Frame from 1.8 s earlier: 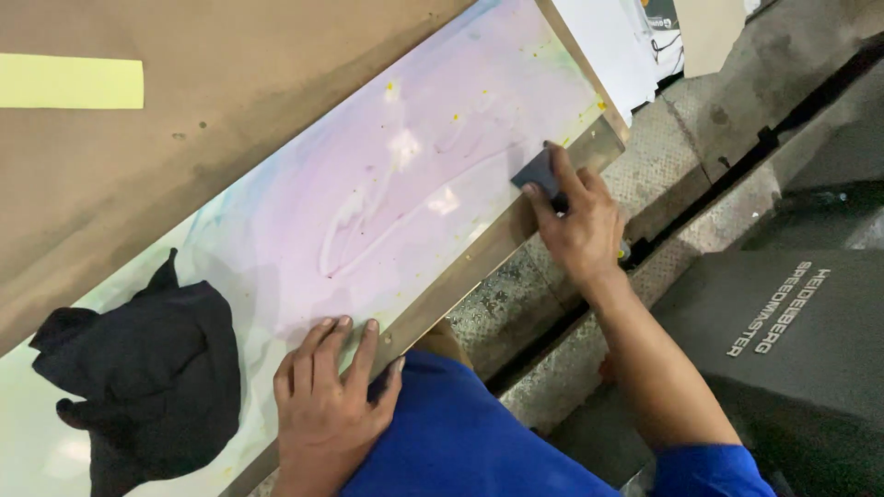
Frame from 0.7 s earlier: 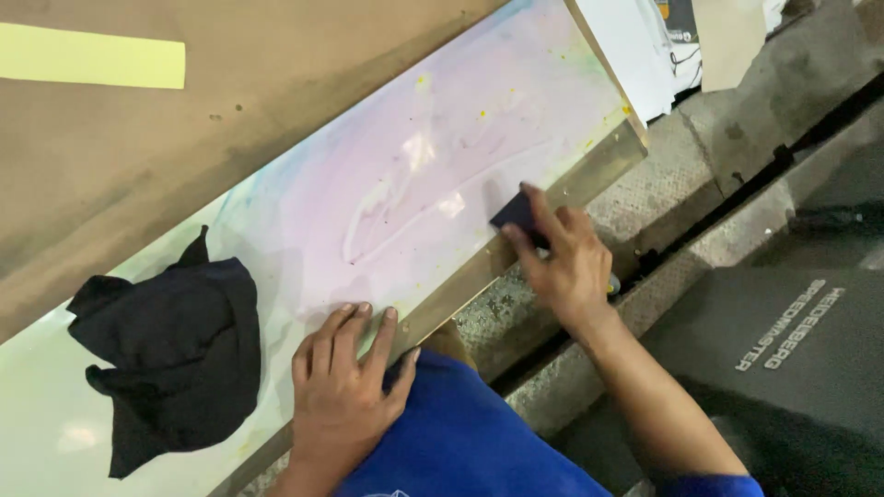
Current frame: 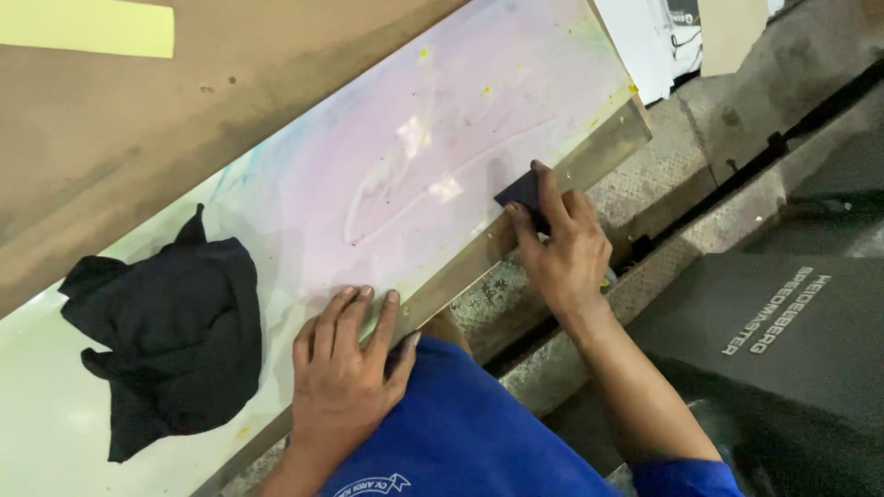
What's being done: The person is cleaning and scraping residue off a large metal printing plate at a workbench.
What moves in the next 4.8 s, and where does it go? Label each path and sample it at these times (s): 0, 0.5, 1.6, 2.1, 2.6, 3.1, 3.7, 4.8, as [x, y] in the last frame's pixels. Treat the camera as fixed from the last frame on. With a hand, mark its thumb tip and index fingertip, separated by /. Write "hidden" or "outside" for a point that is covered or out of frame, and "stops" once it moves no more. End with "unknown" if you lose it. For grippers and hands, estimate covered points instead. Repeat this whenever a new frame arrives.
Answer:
long ink-stained printing plate: [315, 242] [316, 236] [320, 241] [320, 241] [389, 202] [397, 197] [417, 183] [420, 176]
scraper with black and yellow handle: [546, 221] [513, 252] [626, 172] [645, 111] outside outside outside [618, 2]
left hand: [412, 342]/[392, 296] [406, 349]/[390, 302] [361, 356]/[328, 346] [504, 271]/[472, 214] [566, 151]/[527, 106] [561, 147]/[527, 105] [568, 141]/[535, 101] [564, 140]/[532, 101]
right hand: [504, 222]/[529, 172] [481, 241]/[502, 190] [596, 155]/[634, 109] [609, 110]/[632, 52] [558, 19]/outside [557, 21]/outside [563, 23]/outside [583, 43]/outside

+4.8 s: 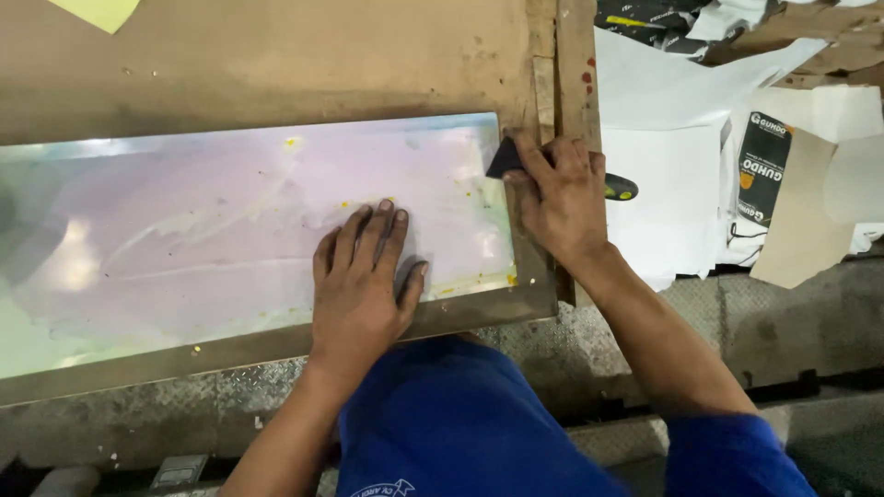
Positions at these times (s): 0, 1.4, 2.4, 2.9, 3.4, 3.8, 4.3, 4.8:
long ink-stained printing plate: [228, 237] [205, 245] [198, 253] [243, 234] [262, 222] [252, 236] [269, 234] [290, 263]
scraper with black and yellow handle: [555, 171] [529, 172] [506, 186] [549, 253] [565, 253] [562, 265] [559, 248] [556, 235]
left hand: [423, 273]/[403, 221] [416, 270]/[395, 216] [418, 275]/[395, 222] [422, 270]/[400, 216] [424, 270]/[403, 216] [466, 287]/[472, 229] [477, 279]/[473, 224] [491, 278]/[473, 230]
right hand: [513, 191]/[512, 144] [487, 183]/[487, 135] [473, 185]/[468, 136] [521, 262]/[508, 220] [527, 279]/[521, 237] [520, 287]/[525, 244] [529, 277]/[512, 248] [529, 269]/[502, 257]

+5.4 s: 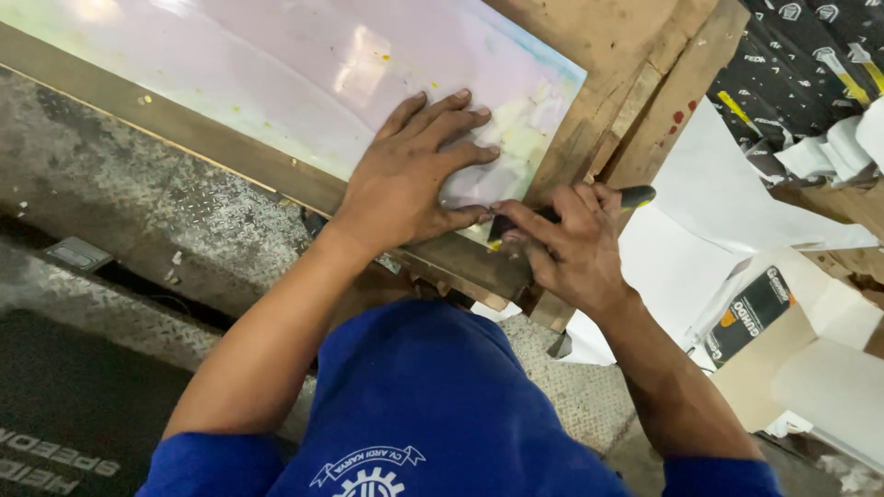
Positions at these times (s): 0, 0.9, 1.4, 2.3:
long ink-stained printing plate: [290, 69] [289, 76] [296, 73] [213, 42]
scraper with black and yellow handle: [566, 211] [563, 213] [564, 216] outside
left hand: [479, 212]/[489, 154] [476, 220]/[488, 158] [479, 220]/[493, 158] [216, 130]/[185, 78]
right hand: [511, 238]/[499, 207] [516, 236]/[504, 208] [520, 243]/[505, 209] outside

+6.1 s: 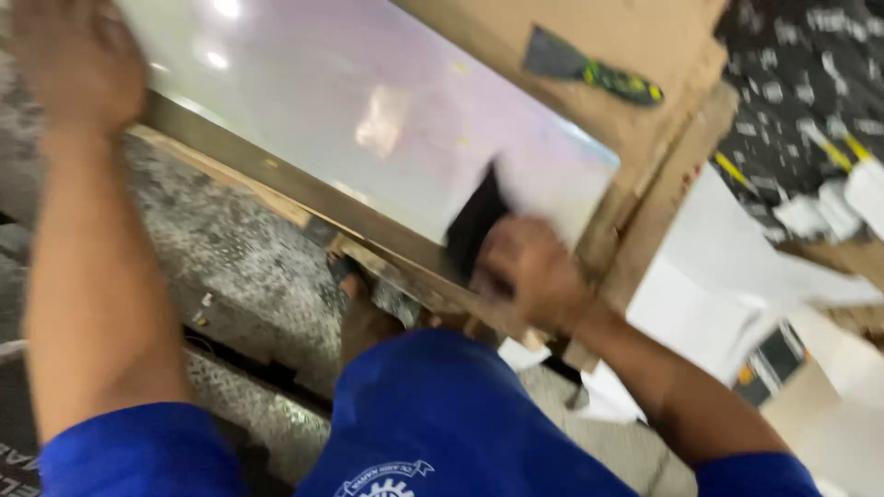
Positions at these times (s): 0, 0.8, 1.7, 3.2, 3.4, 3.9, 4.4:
long ink-stained printing plate: [345, 104] [192, 53] [182, 4] [101, 9] outside outside outside
black cleaning cloth: [483, 235] outside [142, 2] outside outside outside outside
left hand: [95, 27]/outside [97, 20]/outside [227, 153]/[204, 104] [16, 12]/outside [63, 38]/outside [56, 35]/outside [44, 30]/outside
right hand: [500, 255]/[506, 235] [206, 10]/outside [105, 29]/outside outside outside outside outside

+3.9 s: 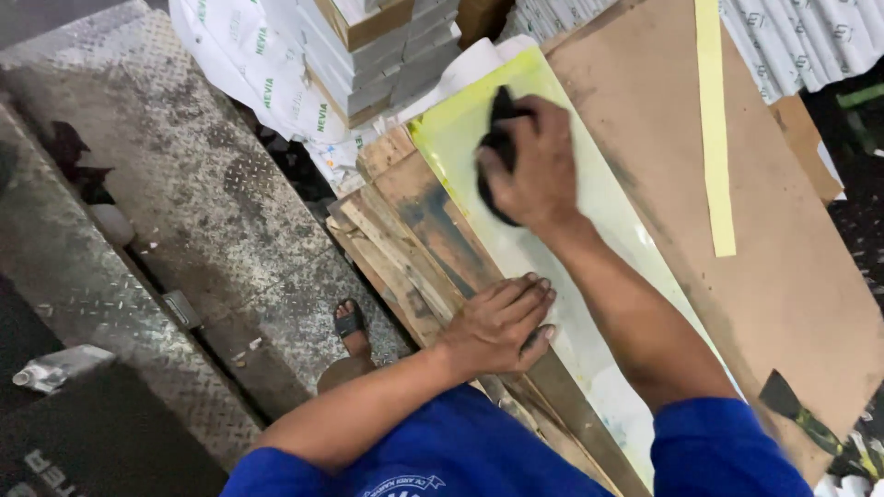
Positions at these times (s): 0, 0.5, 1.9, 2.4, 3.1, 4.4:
long ink-stained printing plate: [594, 318] [580, 304] [590, 314] [644, 322] [659, 362] [633, 372]
black cleaning cloth: [501, 159] [481, 118] [523, 95] [703, 368] [736, 488] [748, 319]
left hand: [548, 332]/[549, 299] [546, 330]/[546, 299] [544, 331]/[552, 295] [550, 325]/[557, 293] [555, 327]/[568, 305] [520, 321]/[527, 306]
right hand: [482, 175]/[500, 143] [455, 114]/[467, 99] [512, 83]/[532, 75] [700, 338]/[720, 345] [738, 460]/[753, 467] [769, 420]/[791, 402]

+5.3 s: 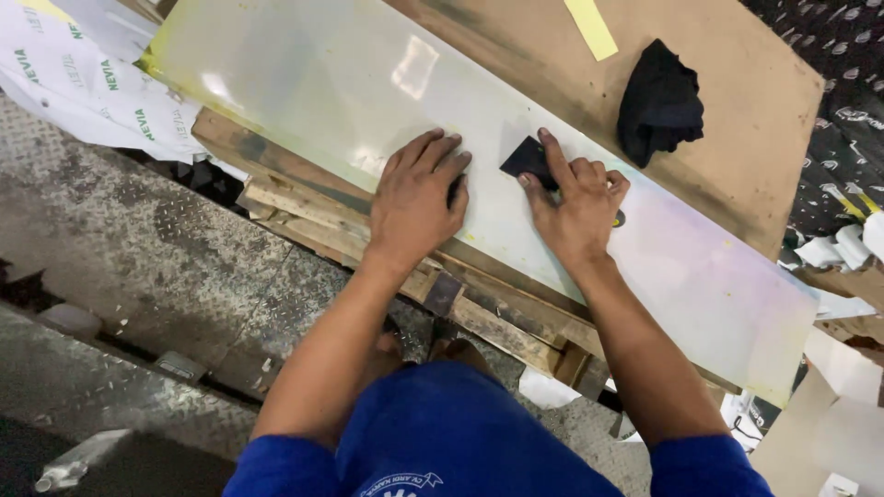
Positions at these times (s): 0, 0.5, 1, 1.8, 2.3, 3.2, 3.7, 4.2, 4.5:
long ink-stained printing plate: [477, 186] [476, 177] [485, 183] [485, 185] [493, 198] [537, 186] [502, 169] [495, 159] [501, 161]
scraper with black and yellow handle: [557, 182] [552, 183] [559, 187] [557, 186] [553, 205] [529, 122] [515, 126] [504, 129] [531, 123]
left hand: [463, 183]/[466, 157] [460, 183]/[464, 156] [460, 183]/[463, 157] [459, 186]/[462, 158] [465, 182]/[463, 164] [449, 200]/[450, 165] [441, 197]/[443, 161] [443, 193]/[443, 160] [458, 169]/[447, 106]
right hand: [527, 179]/[549, 129] [524, 187]/[546, 141] [522, 187]/[550, 146] [522, 192]/[548, 148] [521, 193]/[532, 138] [473, 125]/[487, 75] [463, 124]/[473, 75] [465, 130]/[478, 79] [490, 136]/[518, 68]

